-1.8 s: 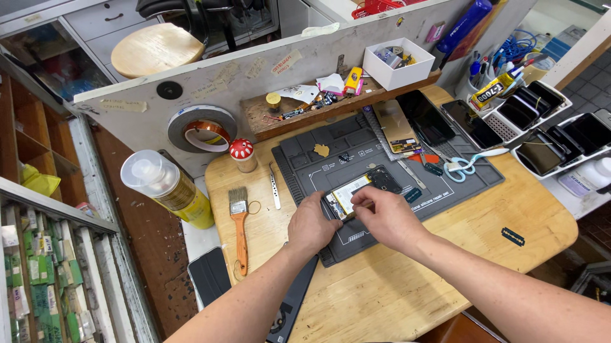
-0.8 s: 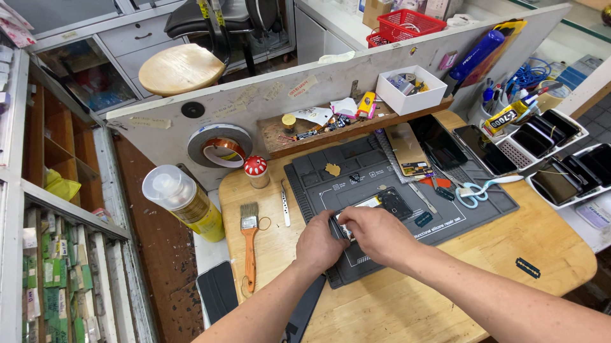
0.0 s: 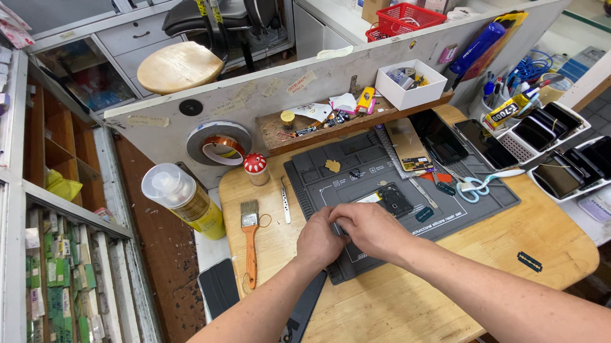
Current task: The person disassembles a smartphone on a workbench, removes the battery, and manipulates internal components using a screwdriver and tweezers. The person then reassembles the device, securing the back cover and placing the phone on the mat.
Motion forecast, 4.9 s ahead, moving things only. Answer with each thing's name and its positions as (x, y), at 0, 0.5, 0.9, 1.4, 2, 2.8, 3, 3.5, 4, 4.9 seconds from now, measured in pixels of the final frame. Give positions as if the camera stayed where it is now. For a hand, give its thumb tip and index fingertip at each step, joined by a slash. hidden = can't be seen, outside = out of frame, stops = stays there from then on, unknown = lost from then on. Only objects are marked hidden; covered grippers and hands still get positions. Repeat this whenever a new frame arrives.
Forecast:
left hand: (349, 239)/(336, 212) (342, 236)/(343, 225) (348, 230)/(346, 229) (335, 217)/(333, 218) (335, 217)/(334, 219) (333, 219)/(333, 218) (330, 214)/(329, 207) (307, 175)/(305, 174) (336, 218)/(337, 216) (350, 242)/(344, 234)
right hand: (344, 222)/(335, 221) (362, 219)/(347, 212) (367, 215)/(358, 206) (376, 222)/(367, 213) (372, 219)/(366, 210) (364, 219)/(360, 216) (354, 221)/(365, 222) (364, 227)/(361, 220) (363, 216)/(360, 209) (365, 219)/(359, 212)

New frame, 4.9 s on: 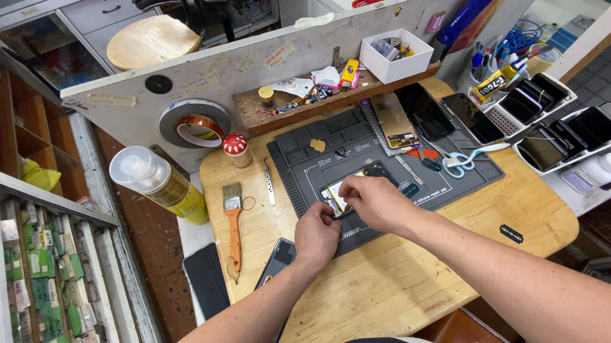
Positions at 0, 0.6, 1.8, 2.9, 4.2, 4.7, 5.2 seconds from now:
small brass screwdriver: hidden (347, 200) (353, 202) (361, 200) (393, 202) (391, 207) (391, 207)
left hand: (336, 223)/(331, 215) (335, 214)/(334, 214) (339, 213)/(336, 212) (308, 167)/(309, 166) (333, 210)/(320, 187) (333, 212)/(319, 185) (277, 181)/(275, 179)
right hand: (350, 200)/(345, 193) (346, 194)/(346, 186) (352, 195)/(351, 189) (361, 201)/(358, 193) (400, 208)/(402, 205) (424, 170)/(431, 162) (414, 179)/(416, 176)

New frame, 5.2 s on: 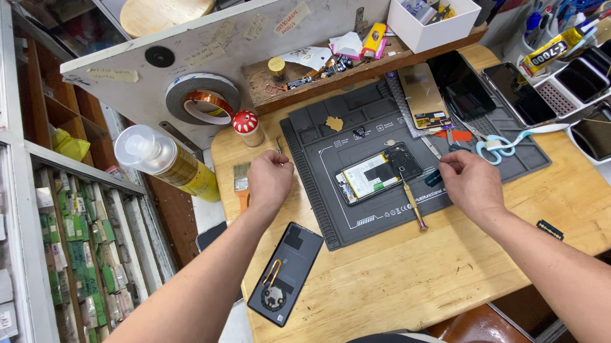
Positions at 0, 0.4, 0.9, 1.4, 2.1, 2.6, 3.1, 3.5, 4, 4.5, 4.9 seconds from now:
flat metal pry tool: (432, 149) (434, 151) (431, 145) (427, 138) (373, 169) (345, 205) (343, 204) (343, 205) (359, 186) (359, 222) (468, 184)
left hand: (289, 164)/(287, 161) (320, 185)/(321, 185) (342, 184)/(343, 185) (373, 160)/(360, 124) (346, 193)/(343, 182) (346, 196)/(333, 170) (345, 198)/(334, 172) (344, 198)/(334, 172) (344, 198)/(336, 175) (358, 210)/(359, 214) (289, 183)/(287, 173)
right hand: (443, 166)/(445, 163) (442, 168)/(444, 164) (437, 163)/(441, 160) (454, 145)/(458, 143) (374, 178)/(369, 178) (366, 209)/(358, 197) (360, 208)/(356, 201) (360, 207)/(357, 201) (368, 190)/(367, 180) (366, 222)/(365, 221) (465, 188)/(474, 184)

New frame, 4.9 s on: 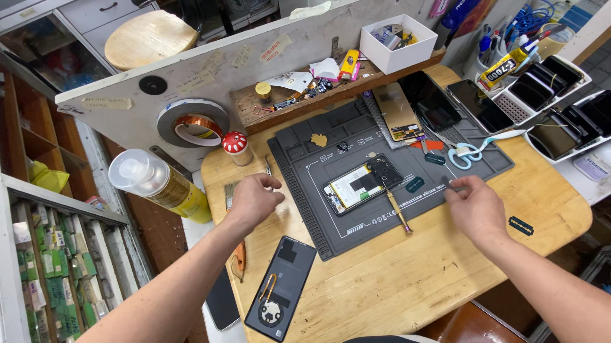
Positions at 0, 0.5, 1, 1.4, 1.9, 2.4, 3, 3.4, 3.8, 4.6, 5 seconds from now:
opened smartphone with exposed battery: (363, 184) (363, 184) (364, 184) (365, 183) (360, 185) (356, 189) (356, 188) (354, 188) (351, 191) (348, 200) (345, 205)
small brass screwdriver: (396, 207) (400, 202) (398, 202) (398, 201) (375, 181) (351, 183) (349, 184) (346, 183) (341, 185) (329, 190) (331, 188)
flat metal pry tool: (449, 185) (457, 196) stops
left hand: (283, 196)/(279, 187) (292, 195)/(285, 161) (343, 220)/(320, 182) (343, 219)/(321, 181) (335, 205)/(318, 182) (334, 207)/(320, 182) (335, 207)/(320, 184) (334, 207)/(320, 183) (334, 207)/(320, 183) (331, 195)/(331, 186) (330, 194)/(329, 189)
right hand: (447, 191)/(454, 187) (392, 216)/(407, 210) (390, 217)/(404, 210) (392, 215)/(407, 210) (375, 191)/(382, 186) (356, 174)/(359, 166) (353, 177)/(354, 168) (352, 176)/(350, 167) (336, 180)/(336, 171) (331, 179)/(335, 176) (326, 180)/(322, 180)

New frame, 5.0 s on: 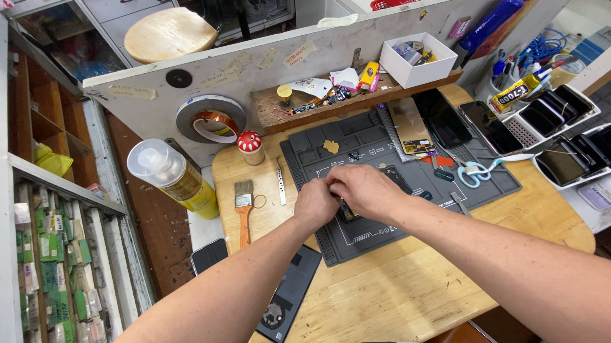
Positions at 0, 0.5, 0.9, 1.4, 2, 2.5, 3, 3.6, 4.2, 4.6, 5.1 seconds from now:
opened smartphone with exposed battery: (351, 210) (354, 207) (359, 201) (361, 199) (367, 193) (367, 193) (359, 197) (355, 201) stops
small brass screwdriver: (345, 191) (348, 190) (349, 188) (354, 187) (375, 178) (366, 187) (354, 191) (350, 190) (339, 193) (340, 192) (345, 189)
left hand: (337, 198)/(336, 193) (339, 202)/(340, 196) (338, 202)/(339, 195) (338, 203)/(338, 196) (309, 160)/(307, 161) (301, 164)/(302, 165) (334, 202)/(332, 191) (335, 204)/(333, 193) (334, 208)/(334, 197) stops
right hand: (337, 183)/(332, 183) (348, 181)/(337, 177) (350, 183)/(352, 176) (358, 184)/(352, 172) (369, 178)/(367, 172) (364, 186)/(362, 180) (356, 190)/(354, 180) (351, 188)/(350, 179) (335, 187)/(332, 184) (341, 190)/(339, 183) (351, 188)/(339, 180)

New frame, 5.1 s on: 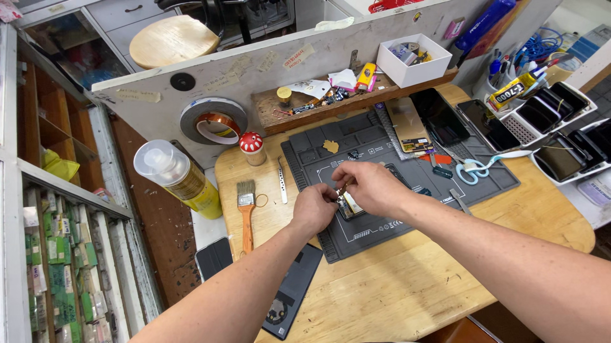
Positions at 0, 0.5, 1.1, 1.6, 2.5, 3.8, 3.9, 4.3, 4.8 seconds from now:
opened smartphone with exposed battery: (353, 203) (354, 203) (351, 205) (351, 207) (353, 205) (372, 189) (371, 188) (367, 192) (367, 192)
small brass screwdriver: (344, 188) (345, 190) (343, 189) (341, 191) (343, 191) (397, 191) (399, 190) (407, 192) (425, 199)
left hand: (336, 206)/(335, 199) (336, 205)/(333, 199) (337, 205)/(334, 200) (336, 206)/(334, 201) (336, 206)/(334, 200) (340, 204)/(347, 190) (339, 206)/(344, 191) (318, 174)/(320, 161) (292, 158)/(294, 150)
right hand: (350, 187)/(338, 179) (351, 187)/(342, 177) (348, 186)/(341, 177) (341, 186)/(338, 184) (345, 189)/(338, 187) (400, 188)/(393, 184) (401, 187)/(395, 184) (407, 190)/(401, 187) (428, 194)/(425, 192)

